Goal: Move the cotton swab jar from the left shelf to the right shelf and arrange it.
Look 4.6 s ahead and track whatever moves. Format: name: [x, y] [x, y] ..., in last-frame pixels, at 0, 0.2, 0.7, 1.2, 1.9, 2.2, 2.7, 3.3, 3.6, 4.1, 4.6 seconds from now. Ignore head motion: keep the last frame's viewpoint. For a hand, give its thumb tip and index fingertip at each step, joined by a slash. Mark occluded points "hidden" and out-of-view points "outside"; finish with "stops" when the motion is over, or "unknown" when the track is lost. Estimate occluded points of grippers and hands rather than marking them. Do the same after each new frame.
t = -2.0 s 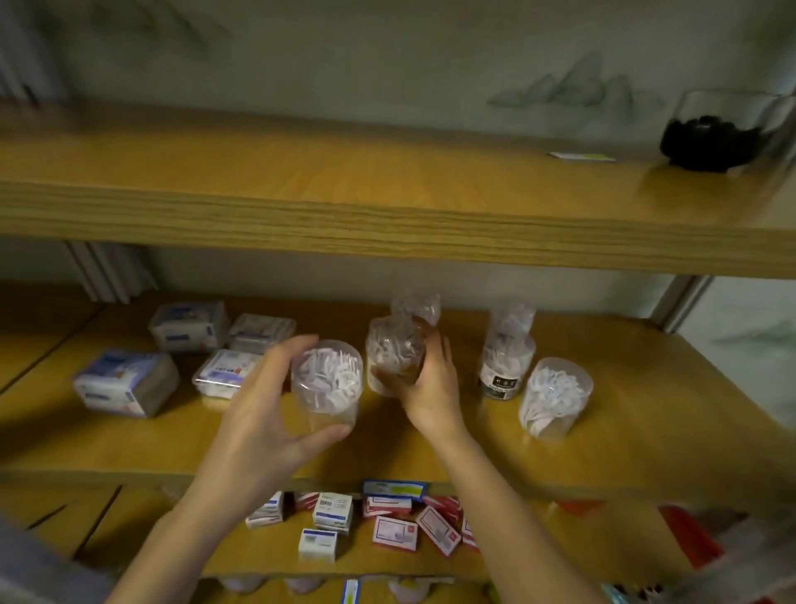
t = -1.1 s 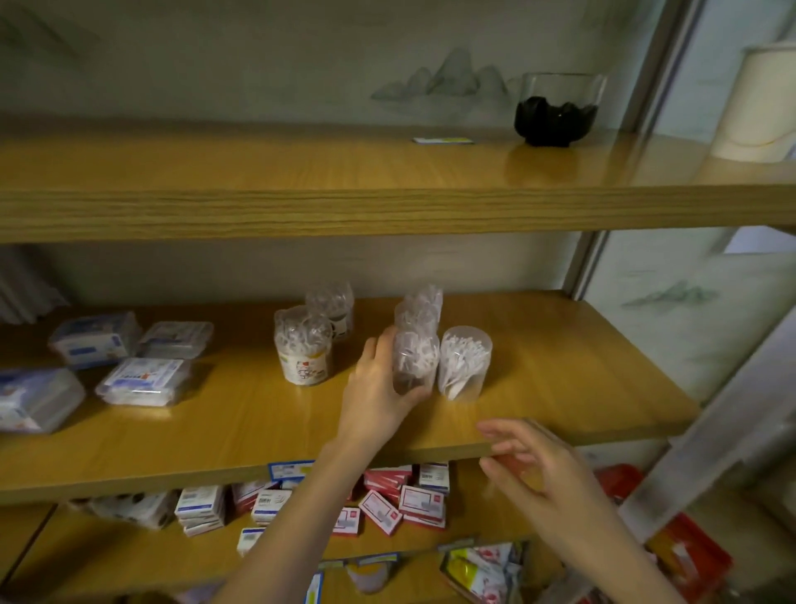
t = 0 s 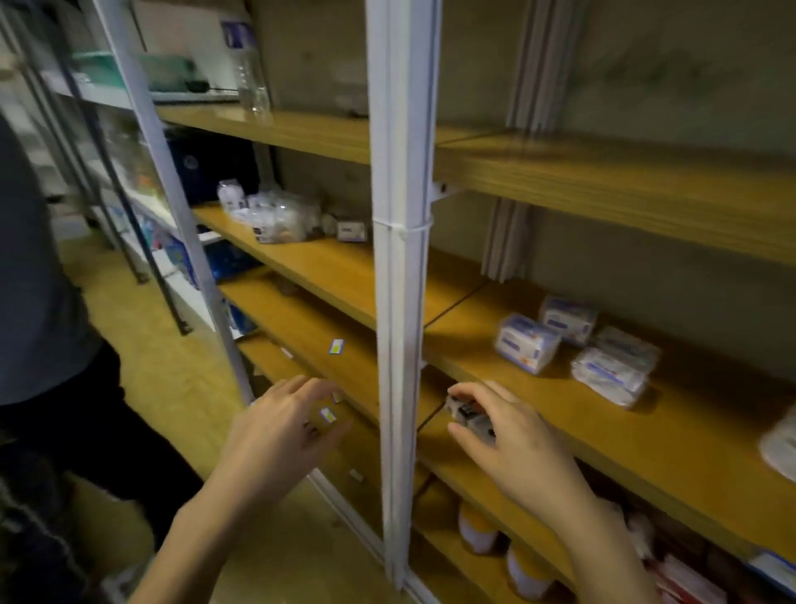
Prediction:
plastic-wrapped cotton swab jar: hidden [287, 218] [287, 218] [287, 218] [282, 212] [290, 213] [300, 234] [351, 353] [424, 472] [646, 581] outside
swab jar with black label: hidden [262, 225] [262, 225] [262, 225] [262, 225] [258, 220] [295, 227] [337, 302] [395, 364] [579, 428] [749, 405]
left hand: [360, 419]/[342, 391] [273, 390]/[268, 355] [216, 327]/[213, 304] [234, 260]/[230, 244] [235, 226]/[225, 198] [259, 216]/[245, 187] [289, 233]/[288, 206] [319, 325]/[342, 270] [376, 402]/[409, 333] [576, 477]/[610, 398] [757, 458]/[780, 375]
right hand: [446, 413]/[441, 381] [342, 376]/[345, 342] [280, 301]/[286, 281] [277, 246]/[281, 233] [271, 219]/[282, 194] [275, 216]/[292, 192] [283, 244]/[290, 205] [321, 362]/[337, 313] [378, 462]/[428, 423] [575, 559]/[667, 527] [788, 514]/outside

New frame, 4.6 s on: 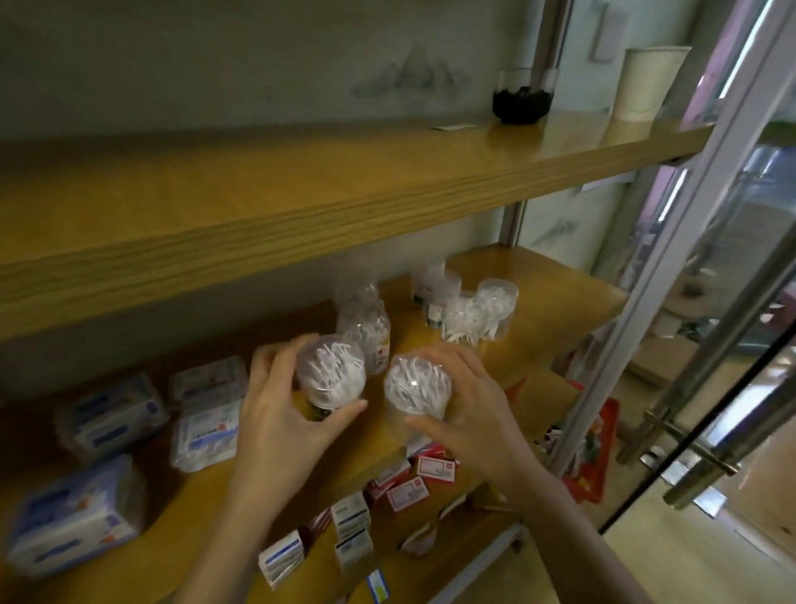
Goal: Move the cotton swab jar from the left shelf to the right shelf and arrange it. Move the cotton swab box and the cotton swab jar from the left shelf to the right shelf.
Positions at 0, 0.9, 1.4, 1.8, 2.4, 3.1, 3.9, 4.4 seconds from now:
plastic-wrapped cotton swab jar: [417, 391] [389, 346] stops
swab jar with black label: [332, 374] [481, 344] [494, 330] stops
left hand: [366, 405]/[326, 332] [523, 354]/[487, 307] [538, 336]/[482, 306] [457, 434]/[399, 436] unknown
right hand: [403, 416]/[407, 352] [542, 307]/[525, 281] [563, 325]/[547, 300] [497, 389]/[468, 365] outside unknown

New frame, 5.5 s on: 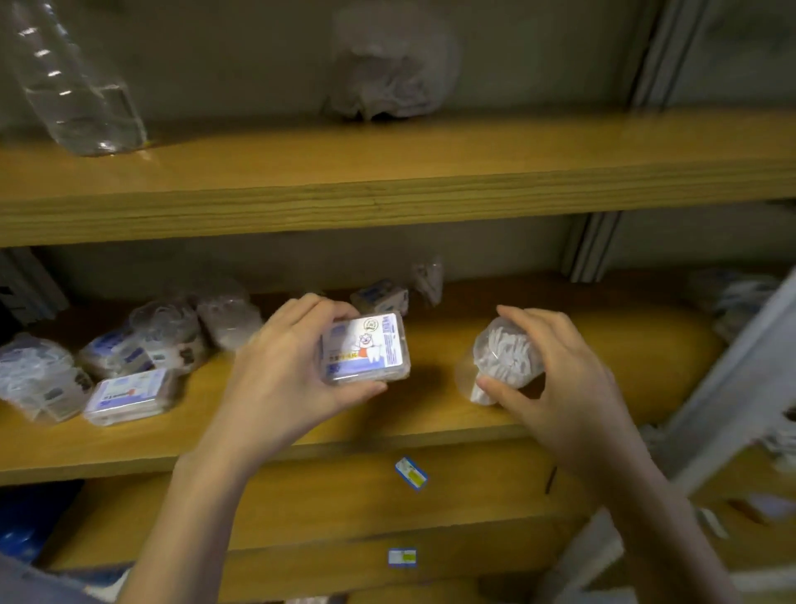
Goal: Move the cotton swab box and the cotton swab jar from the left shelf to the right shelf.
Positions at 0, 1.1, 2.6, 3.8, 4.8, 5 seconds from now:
flat clear swab box: [364, 347] outside outside stops
clear cotton swab jar: [500, 361] outside outside hidden hidden hidden
left hand: [390, 386]/[362, 318] outside outside outside [794, 565]/[699, 512] [620, 509]/[543, 461]
right hand: [476, 379]/[494, 295] outside outside outside [769, 482]/[708, 425] [601, 439]/[558, 390]

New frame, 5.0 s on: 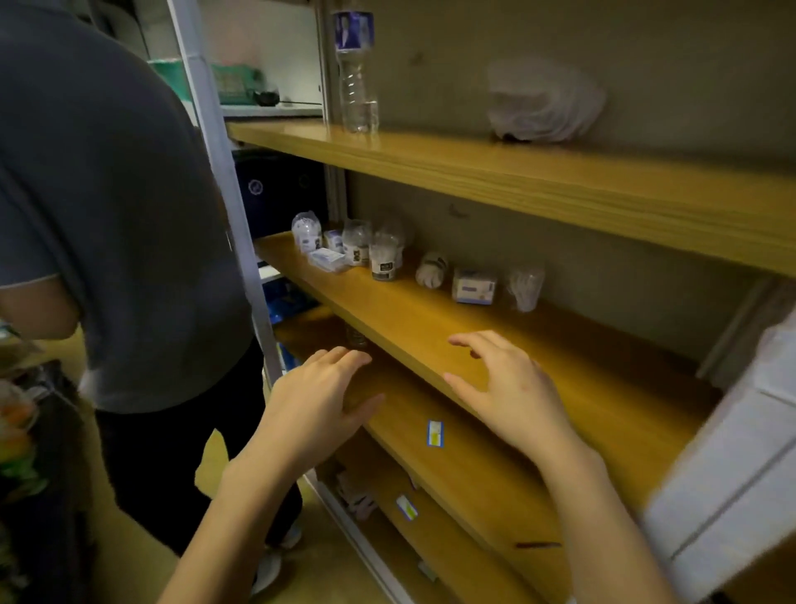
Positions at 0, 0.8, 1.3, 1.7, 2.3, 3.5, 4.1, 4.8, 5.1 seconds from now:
swab jar with black label: [384, 258] [384, 258] [384, 258] [383, 257] [403, 263] hidden hidden hidden hidden
clear cotton swab jar: [432, 270] [418, 254] [425, 261] [399, 255] [432, 289] hidden hidden hidden hidden
left hand: [396, 383]/[384, 333] [358, 279]/[352, 242] [351, 251]/[351, 226] [385, 264]/[373, 245] [386, 273]/[403, 255] unknown
right hand: [440, 367]/[441, 327] [404, 254]/[414, 242] [413, 253]/[427, 248] [389, 253]/[425, 238] [425, 298]/[460, 280] unknown

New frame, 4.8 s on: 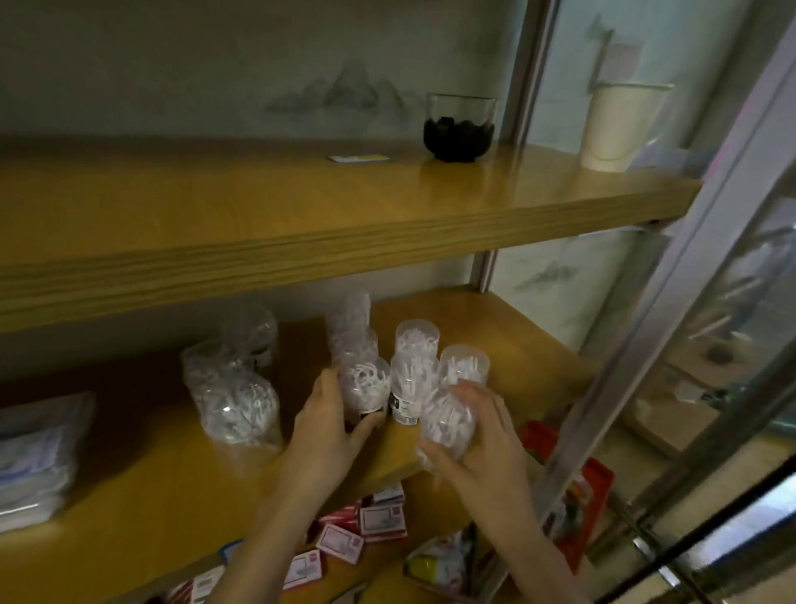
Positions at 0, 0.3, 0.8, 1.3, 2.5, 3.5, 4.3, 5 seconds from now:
swab jar with black label: [366, 387] [379, 377] hidden hidden hidden hidden hidden hidden
clear cotton swab jar: [448, 425] [439, 394] [446, 390] stops
left hand: [385, 409]/[348, 362] [391, 397]/[353, 349] [294, 451]/[273, 428] outside unknown
right hand: [419, 441]/[443, 390] [423, 406]/[438, 363] [336, 441]/[315, 397] outside unknown

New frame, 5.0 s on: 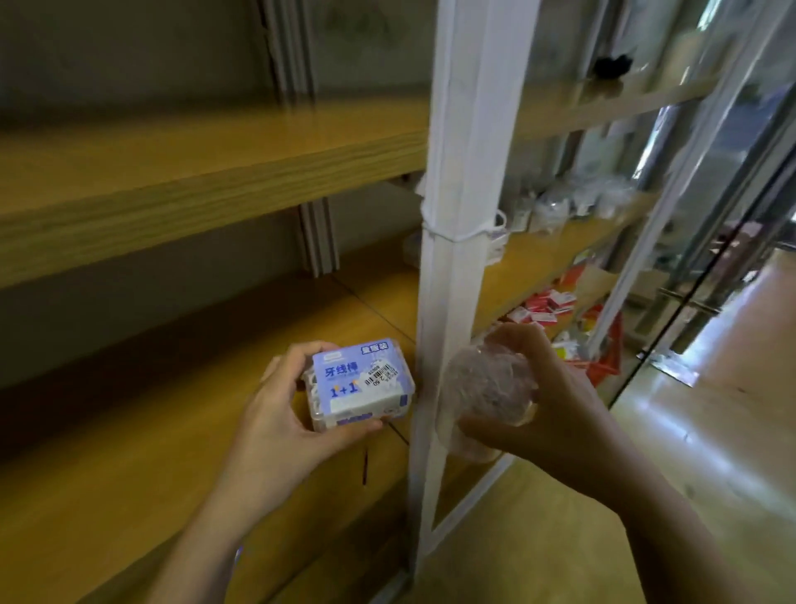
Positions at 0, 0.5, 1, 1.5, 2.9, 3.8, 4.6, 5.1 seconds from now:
swab box with blue label: [358, 384] [580, 352] [515, 294] [487, 269] [486, 270] [486, 270] hidden hidden
plastic-wrapped cotton swab jar: [485, 395] [700, 353] [650, 281] [606, 232] [600, 192] hidden hidden hidden
left hand: [385, 435]/[353, 353] [632, 386]/[566, 324] [535, 311]/[492, 275] [502, 284]/[469, 258] [570, 243]/[554, 236] [566, 499]/[540, 517] outside outside
right hand: [463, 434]/[481, 337] [699, 388]/[705, 307] [640, 302]/[655, 247] [600, 246]/[601, 206] [600, 203]/[581, 183] [575, 395]/[536, 381] outside outside

